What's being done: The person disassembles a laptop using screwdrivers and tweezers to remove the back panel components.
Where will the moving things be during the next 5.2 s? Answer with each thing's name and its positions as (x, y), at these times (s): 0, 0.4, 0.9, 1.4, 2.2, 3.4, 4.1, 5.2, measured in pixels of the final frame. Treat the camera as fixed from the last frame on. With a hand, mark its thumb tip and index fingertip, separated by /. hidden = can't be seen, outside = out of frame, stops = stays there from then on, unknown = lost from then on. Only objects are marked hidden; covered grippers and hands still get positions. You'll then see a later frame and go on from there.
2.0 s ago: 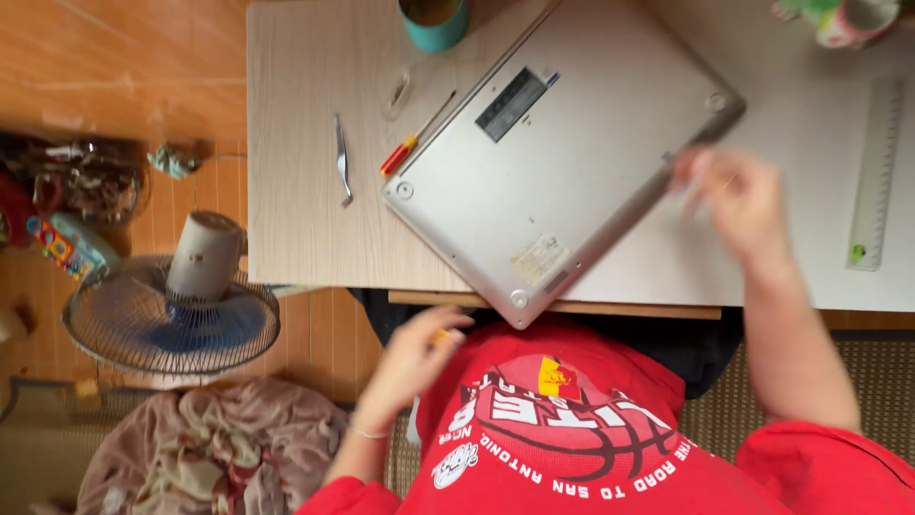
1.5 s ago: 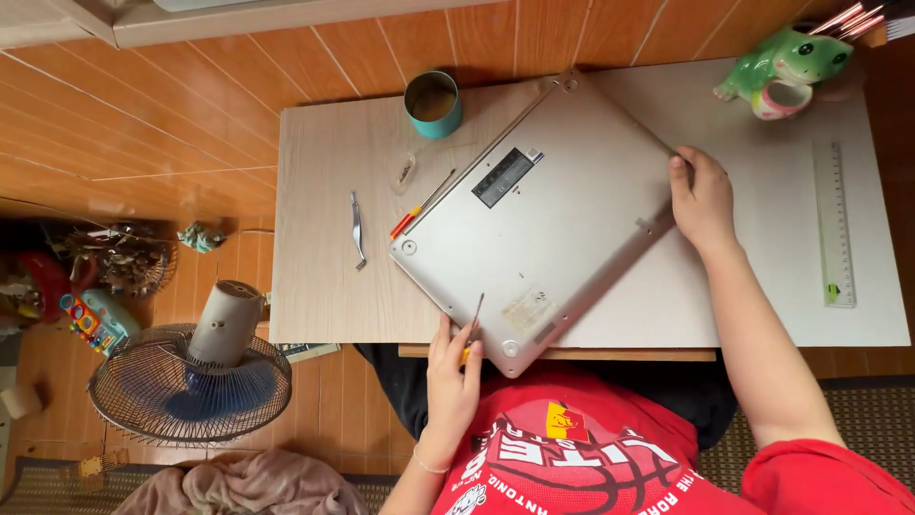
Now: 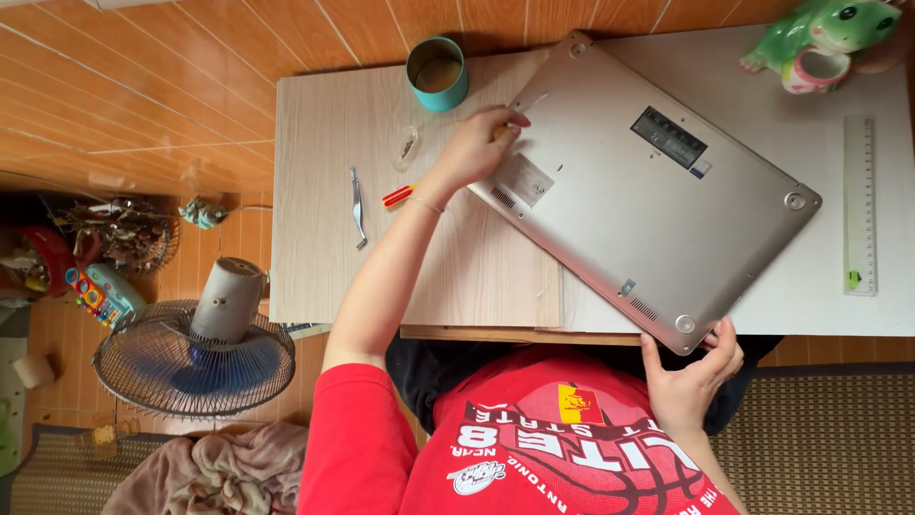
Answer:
yellow and blue screwdriver: (506, 127) (436, 220) (436, 223) (443, 223) (441, 220) (455, 202) (448, 213) (505, 268)
left hand: (515, 133)/(520, 130) (434, 222)/(439, 228) (437, 236)/(437, 218) (438, 239)/(439, 217) (436, 242)/(438, 216) (444, 222)/(445, 207) (440, 234)/(445, 207) (492, 298)/(502, 266)
right hand: (643, 339)/(726, 318) (624, 191)/(676, 134) (570, 107)/(599, 58) (572, 111)/(609, 57) (571, 113)/(610, 61) (571, 112)/(608, 58) (573, 114)/(611, 61) (625, 110)/(640, 68)

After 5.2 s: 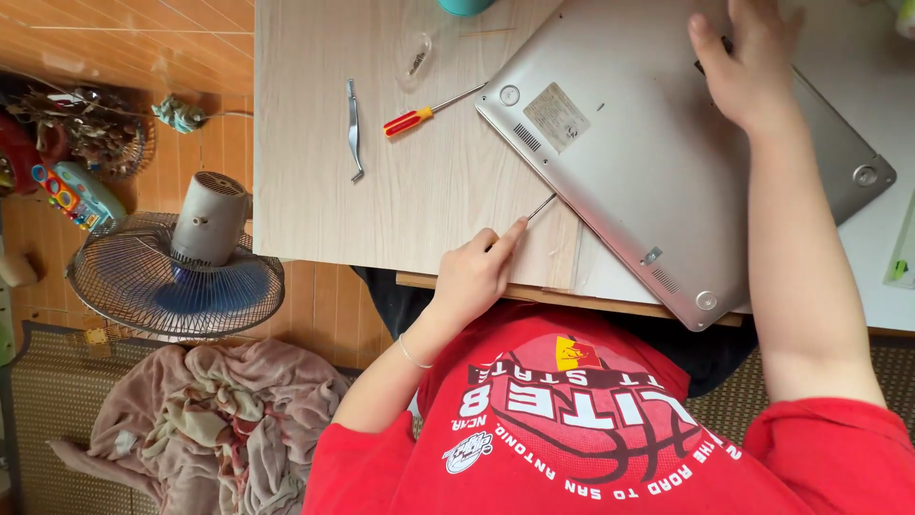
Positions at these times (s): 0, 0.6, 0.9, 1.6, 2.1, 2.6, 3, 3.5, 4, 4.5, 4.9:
silver laptop: (683, 132) (683, 136) (680, 138) (682, 132) (680, 143) (673, 149) (663, 143) (683, 124) (675, 125) (678, 130) (684, 131)
yellow and blue screwdriver: (526, 220) (528, 221) (533, 210) (519, 222) (509, 231) (557, 199) (551, 105) (517, 184) (492, 181) (516, 182) (519, 179)
left hand: (508, 253)/(523, 219) (510, 255)/(528, 218) (511, 237)/(527, 210) (550, 224)/(558, 207) (517, 246)/(517, 234) (566, 212)/(564, 210) (558, 118)/(556, 124) (528, 193)/(534, 193) (497, 194)/(500, 184) (499, 203)/(512, 179) (492, 203)/(514, 172)
right hand: (706, 29)/outside (747, 100)/(776, 62) (746, 108)/(775, 62) (742, 98)/(777, 51) (743, 102)/(783, 58) (731, 159)/(807, 113) (713, 242)/(793, 174) (666, 307)/(785, 232) (660, 298)/(780, 224) (809, 156)/(823, 105) (772, 153)/(802, 104)

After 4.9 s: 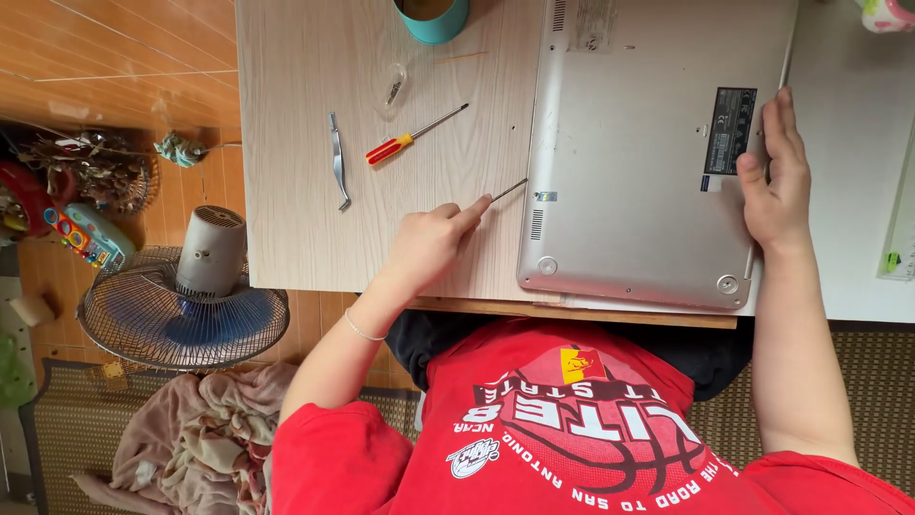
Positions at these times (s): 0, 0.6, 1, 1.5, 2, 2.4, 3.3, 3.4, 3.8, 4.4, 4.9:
silver laptop: (655, 137) (653, 139) (655, 138) (649, 138) (647, 141) (646, 138) (648, 137) (647, 133) (648, 142) (639, 153) (641, 144)
yellow and blue screwdriver: (493, 200) (503, 204) (491, 216) (477, 231) (487, 252) (490, 253) (495, 251) (506, 246) (511, 268) (517, 300) (522, 302)
left hand: (470, 226)/(488, 195) (482, 228)/(497, 197) (511, 207)/(513, 205) (462, 254)/(473, 230) (467, 275)/(483, 248) (468, 276)/(484, 247) (475, 264)/(491, 240) (481, 268)/(503, 242) (502, 268)/(503, 264) (497, 338)/(512, 302) (512, 335)/(523, 295)

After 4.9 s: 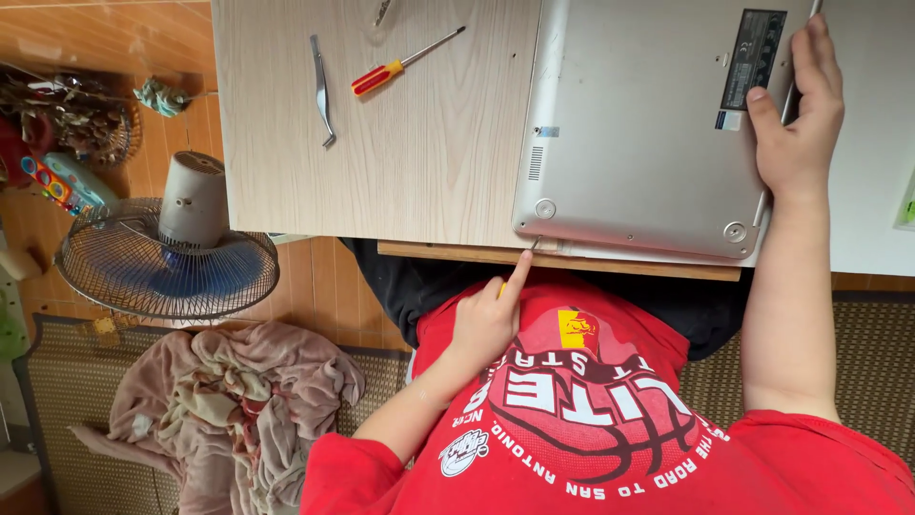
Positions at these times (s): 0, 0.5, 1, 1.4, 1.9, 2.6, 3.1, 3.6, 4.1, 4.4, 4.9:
silver laptop: (661, 89) (662, 85) (656, 106) (651, 111) (655, 118) (661, 114) (659, 118) (658, 121) (661, 121) (660, 124) (655, 119)
yellow and blue screwdriver: (523, 259) (534, 251) (614, 258) (609, 263) (594, 257) (592, 259) (584, 254) (590, 260) (608, 252) (609, 249) (588, 264)
left hand: (512, 294)/(525, 251) (512, 302)/(529, 249) (580, 301)/(612, 257) (569, 311)/(602, 262) (563, 308)/(594, 260) (562, 308)/(589, 260) (559, 308)/(582, 256) (561, 311)/(587, 259) (575, 308)/(606, 249) (582, 297)/(598, 243) (583, 284)/(573, 279)
right hand: (757, 93)/(793, 39) (759, 92)/(800, 33) (756, 94)/(799, 38) (757, 100)/(792, 51) (755, 96)/(782, 63) (765, 94)/(790, 57) (766, 98)/(787, 67) (767, 94)/(789, 66) (779, 87)/(779, 89) (775, 90)/(778, 90) (783, 89)/(775, 106)

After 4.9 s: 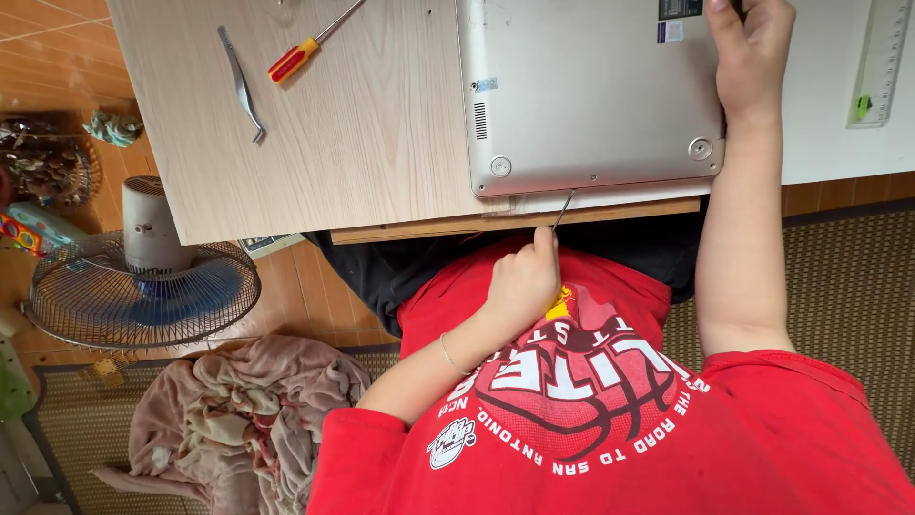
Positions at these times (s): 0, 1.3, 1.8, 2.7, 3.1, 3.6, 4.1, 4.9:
silver laptop: (592, 60) (594, 46) (593, 31) outside outside outside outside (603, 1)
yellow and blue screwdriver: (555, 225) (557, 204) (551, 206) (404, 89) (413, 88) stops
metal tweezers: (242, 86) (242, 86) (242, 86) (242, 86) (227, 74) (211, 81) (497, 189) (585, 199)
left hand: (553, 246)/(543, 243) (561, 217)/(554, 208) (551, 223)/(539, 215) (398, 127)/(389, 83) (245, 92)/(204, 73) (236, 103)/(229, 101) (534, 177)/(531, 180) (610, 196)/(608, 178)
right hand: outside/(711, 20) (625, 173)/(602, 171) (615, 170)/(603, 169) (626, 173)/(625, 192) (635, 172)/(636, 193) (633, 177)/(633, 193) (628, 183)/(628, 202) (629, 183)/(633, 209)

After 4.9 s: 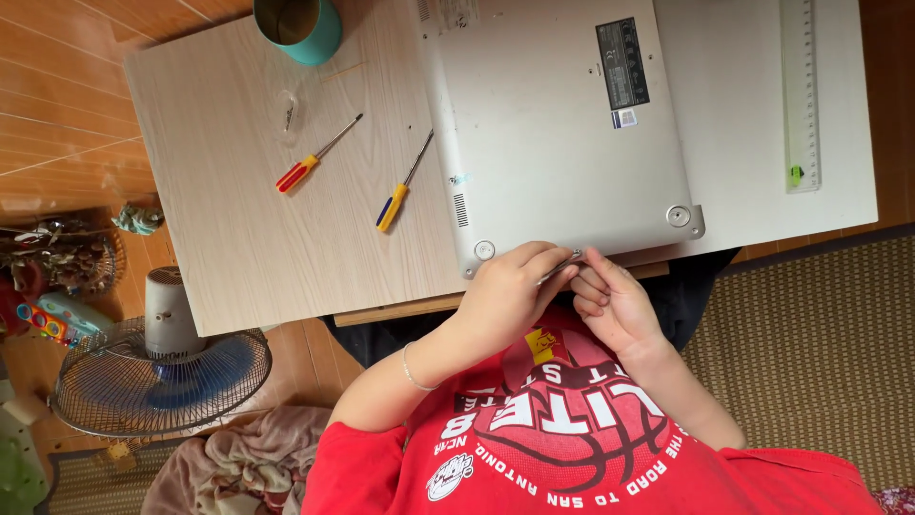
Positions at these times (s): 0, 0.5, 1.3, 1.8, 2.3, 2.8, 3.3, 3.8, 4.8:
silver laptop: (558, 106) (560, 100) (560, 89) (563, 99) (552, 92) (560, 89) (565, 82) (570, 100) (570, 100)
yellow and blue screwdriver: (403, 186) (403, 186) (403, 186) (403, 186) (403, 186) (403, 186) (413, 163) (336, 156) (205, 91)
red and yellow screwdriver: (313, 159) (313, 159) (313, 159) (313, 159) (313, 159) (313, 159) (313, 159) (332, 148) (259, 120)
metal tweezers: (555, 272) (526, 267) (238, 133) (235, 170) (250, 188) (250, 188) (250, 188) (250, 188) hidden
left hand: (571, 273)/(569, 256) (539, 266)/(543, 251) (250, 122)/(247, 118) (235, 183)/(236, 156) (355, 225)/(346, 191) (528, 245)/(484, 195) (402, 188)/(398, 154) (320, 164)/(321, 151) (222, 110)/(219, 112)
right hand: (597, 252)/(603, 276) (597, 251)/(602, 271) (595, 255)/(603, 279) (611, 257)/(595, 257) (687, 227)/(676, 209) (641, 186)/(698, 142) (697, 168)/(708, 148) (715, 158)/(709, 147) (725, 149)/(715, 141)

